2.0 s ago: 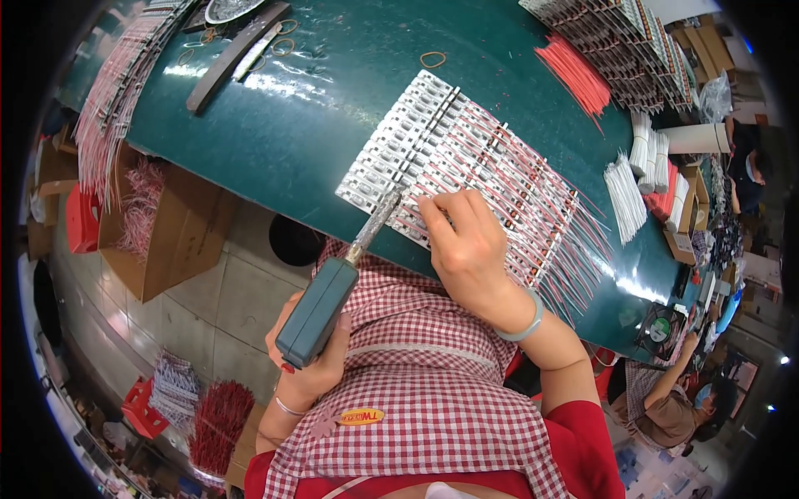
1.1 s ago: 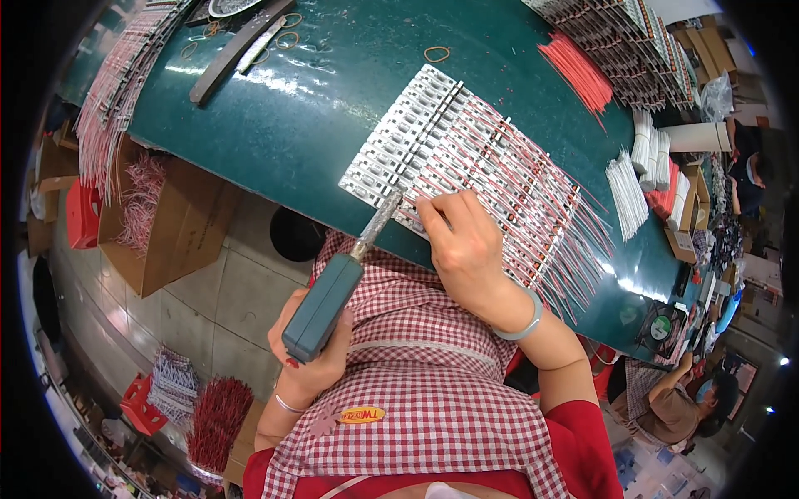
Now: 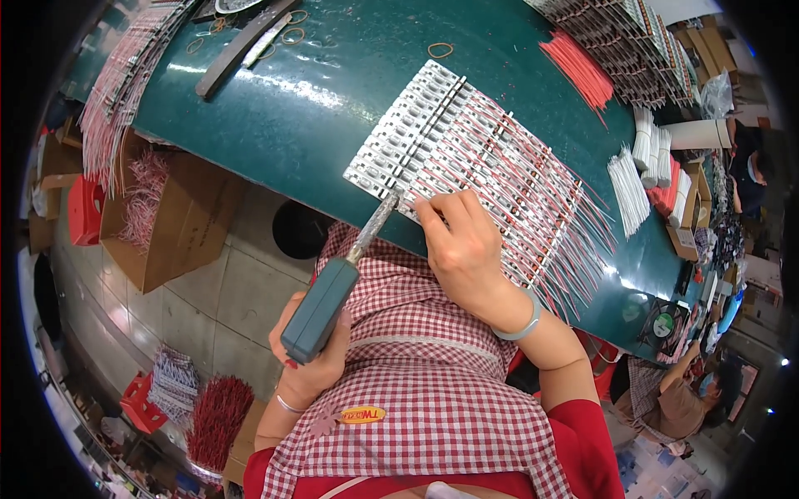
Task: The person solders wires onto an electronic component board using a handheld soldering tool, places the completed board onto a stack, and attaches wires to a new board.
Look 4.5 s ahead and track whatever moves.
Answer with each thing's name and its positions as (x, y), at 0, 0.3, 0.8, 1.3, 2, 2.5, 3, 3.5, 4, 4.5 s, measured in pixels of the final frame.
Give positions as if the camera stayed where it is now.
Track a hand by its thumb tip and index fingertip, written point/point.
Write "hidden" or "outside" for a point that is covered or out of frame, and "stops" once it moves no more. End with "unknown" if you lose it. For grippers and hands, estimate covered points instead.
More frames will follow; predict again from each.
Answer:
teal soldering gun: (330, 294) (305, 293) (287, 271) (298, 283) (298, 291) (320, 293) (330, 295) (309, 295) (302, 220) (274, 227)
white circuit board panel with red and white wires: (469, 167) (469, 167) (469, 167) (469, 167) (469, 167) (469, 167) (469, 167) (469, 167) (469, 177) (440, 203)
single white wire: hidden hidden hidden (638, 169) (639, 172) (449, 229) (446, 228) (447, 224) hidden hidden
left hand: (341, 319)/(336, 306) (332, 317)/(319, 296) (309, 294)/(294, 272) (328, 308)/(313, 287) (328, 312)/(315, 294) (339, 317)/(329, 303) (341, 319)/(334, 307) (336, 319)/(325, 306) (332, 247)/(329, 222) (312, 246)/(297, 222)
right hand: (432, 220)/(420, 201) (448, 220)/(443, 199) (614, 180)/(614, 178) (638, 175)/(640, 170) (637, 180)/(639, 172) (422, 218)/(420, 215) (419, 218)/(416, 213) (420, 216)/(419, 210) (515, 116)/(531, 110) (471, 150)/(489, 151)

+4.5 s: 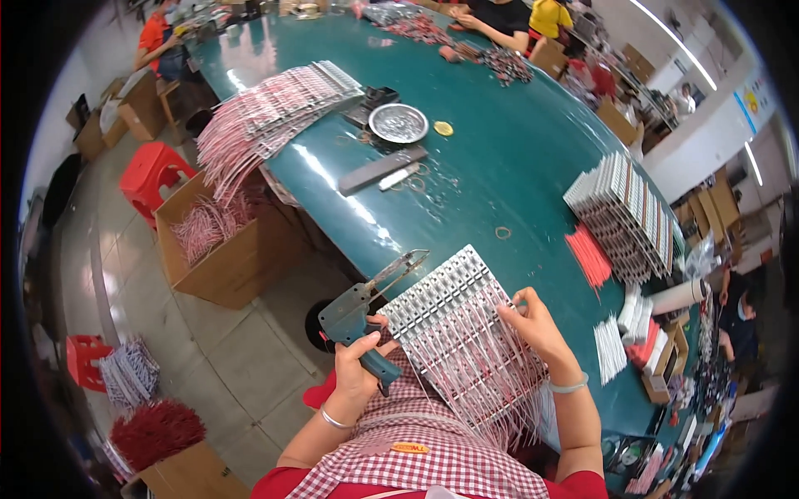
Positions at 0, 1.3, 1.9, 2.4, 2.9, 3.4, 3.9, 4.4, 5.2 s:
teal soldering gun: (352, 312) (259, 314) (337, 287) (341, 287) (363, 262) (341, 237) (341, 238) (333, 218) (437, 323)
white circuit board panel with red and white wires: (468, 339) (296, 93) stops
white circuit board panel: (634, 206) (634, 206) (639, 219) (499, 316) (474, 297) (446, 294) (445, 296) (434, 294) (458, 285)
small bunch of red wires: hidden hidden hidden hidden hidden hidden (587, 262) (614, 285) (550, 346)
left hand: (377, 337)/(369, 316) (289, 325)/(273, 307) (363, 317)/(349, 282) (369, 318)/(359, 281) (384, 285)/(378, 260) (363, 260)/(353, 240) (363, 260)/(353, 240) (356, 241)/(346, 217) (446, 352)/(446, 318)
right hand: (501, 307)/(511, 310) (562, 164)/(580, 138) (621, 242)/(621, 228) (455, 347)/(459, 318) (453, 327)/(466, 287) (574, 260)/(581, 252) (578, 259)/(578, 253) (586, 296)/(587, 289) (536, 344)/(543, 330)

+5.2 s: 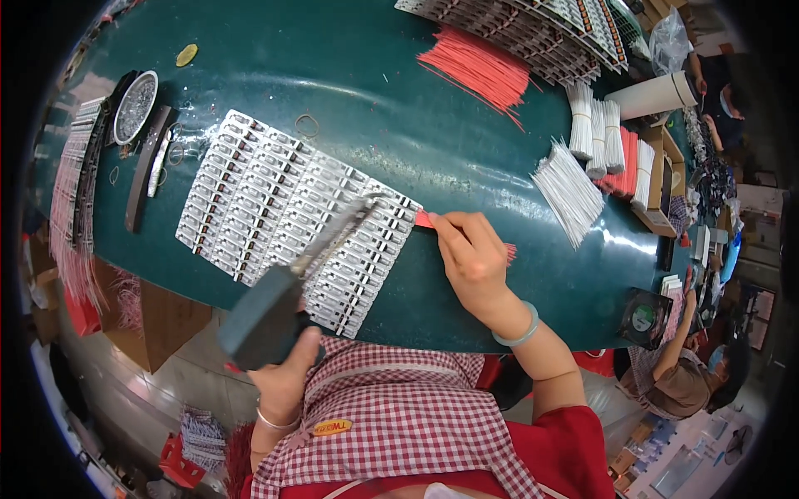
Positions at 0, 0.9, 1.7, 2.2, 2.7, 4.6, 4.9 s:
teal soldering gun: (272, 306) (348, 296) (351, 293) (292, 295) (307, 312) (339, 320) (333, 327)
small bunch of red wires: (462, 233) (463, 240) (462, 240) (462, 240) (469, 241) (457, 249) (457, 249)
left hand: (307, 328)/(279, 293) (361, 321)/(353, 309) (367, 317)/(358, 303) (331, 338)/(302, 290) (340, 341)/(318, 308) (353, 348)/(346, 335) (352, 349)/(343, 334)
right hand: (442, 235)/(438, 217) (446, 246)/(439, 219) (445, 245)/(439, 217) (445, 244)/(440, 217) (445, 238)/(442, 221) (432, 251)/(427, 236) (432, 250)/(426, 236)

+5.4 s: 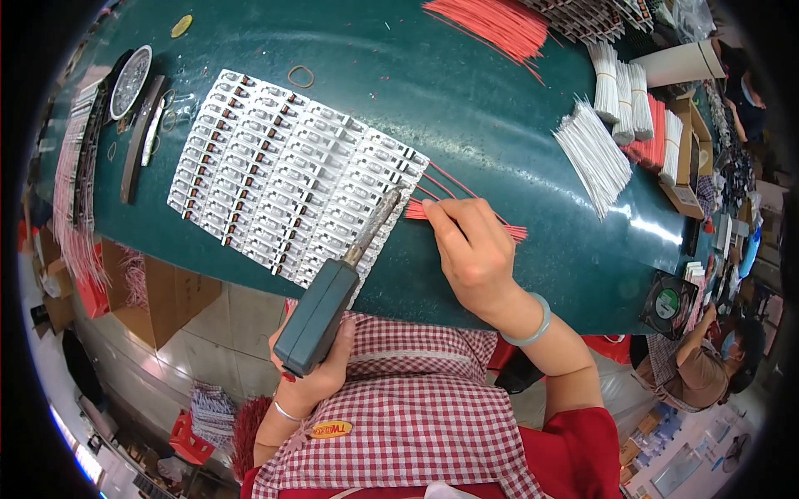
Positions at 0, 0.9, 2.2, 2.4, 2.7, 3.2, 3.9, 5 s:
teal soldering gun: (325, 302) (320, 309) (318, 316) (317, 317) (326, 317) (321, 320) (320, 324) (311, 333)
small bunch of red wires: (464, 220) (465, 219) (458, 229) (453, 239) (453, 239) (453, 239) (446, 247) (438, 259)
left hand: (347, 326)/(337, 311) (343, 329)/(331, 312) (340, 337)/(329, 318) (338, 339)/(328, 321) (341, 342)/(332, 324) (340, 343)/(330, 326) (336, 347)/(326, 332) (331, 352)/(321, 337)
right hand: (442, 231)/(436, 203) (438, 222)/(431, 204) (433, 228)/(423, 211) (428, 238)/(422, 223) (429, 240)/(419, 223) (431, 242)/(418, 223) (422, 248)/(412, 234) (416, 261)/(404, 248)

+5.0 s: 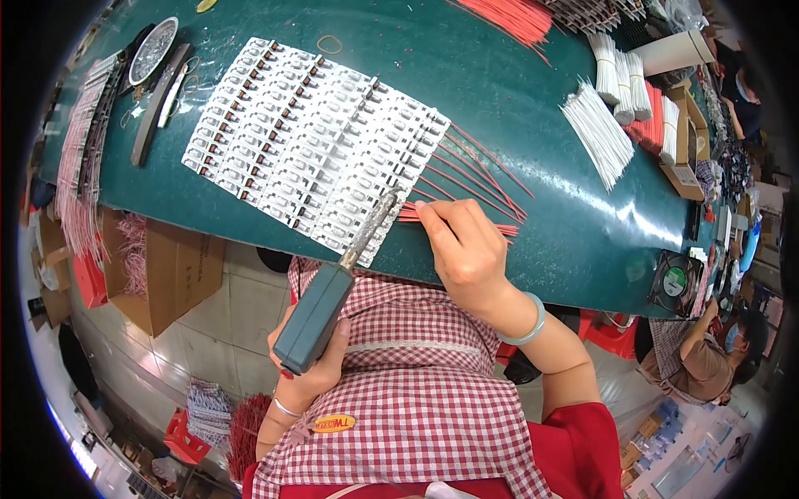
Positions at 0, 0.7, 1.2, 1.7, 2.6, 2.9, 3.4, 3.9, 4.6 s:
teal soldering gun: (322, 303) (329, 302) (330, 302) (335, 295) (316, 305) (320, 307) (320, 309) (312, 317) (314, 318)
small bunch of red wires: (457, 221) (456, 221) (456, 222) (456, 221) (454, 226) (450, 230) (451, 230) (447, 237) (445, 239)
left hand: (342, 324)/(332, 308) (343, 329)/(336, 313) (342, 328)/(336, 311) (344, 323)/(339, 309) (338, 331)/(325, 313) (337, 332)/(329, 315) (337, 336)/(329, 321) (332, 338)/(322, 322) (333, 341)/(323, 325)
right hand: (434, 224)/(424, 207) (433, 226)/(421, 205) (432, 225)/(422, 207) (431, 223)/(422, 205) (430, 225)/(423, 211) (425, 232)/(419, 218) (426, 235)/(418, 217) (423, 238)/(415, 225) (420, 244)/(412, 227)

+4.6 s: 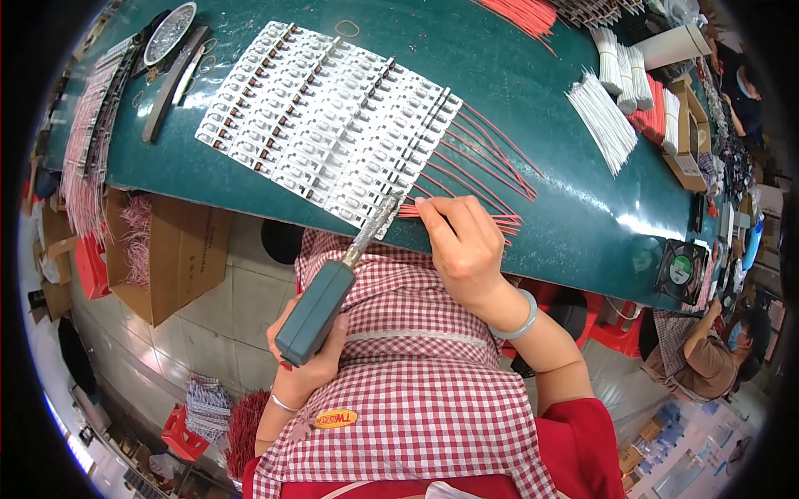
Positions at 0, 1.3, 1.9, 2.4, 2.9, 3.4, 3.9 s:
teal soldering gun: (322, 298) (318, 308) (311, 315) (320, 313) (306, 323) (317, 323) (117, 419)
small bunch of red wires: (457, 216) (451, 227) (448, 235) (446, 236) stops
left hand: (341, 323)/(331, 305) (336, 332)/(326, 312) (332, 336)/(320, 317) (333, 337)/(325, 322) (328, 341)/(316, 320) (331, 343)/(320, 328) (142, 386)/(112, 362)
right hand: (432, 221)/(425, 202) (429, 234)/(418, 212) (424, 236)/(414, 221) (421, 240)/(409, 223) (419, 239)/(409, 224) (412, 254)/(406, 233) (416, 249)/(411, 229)

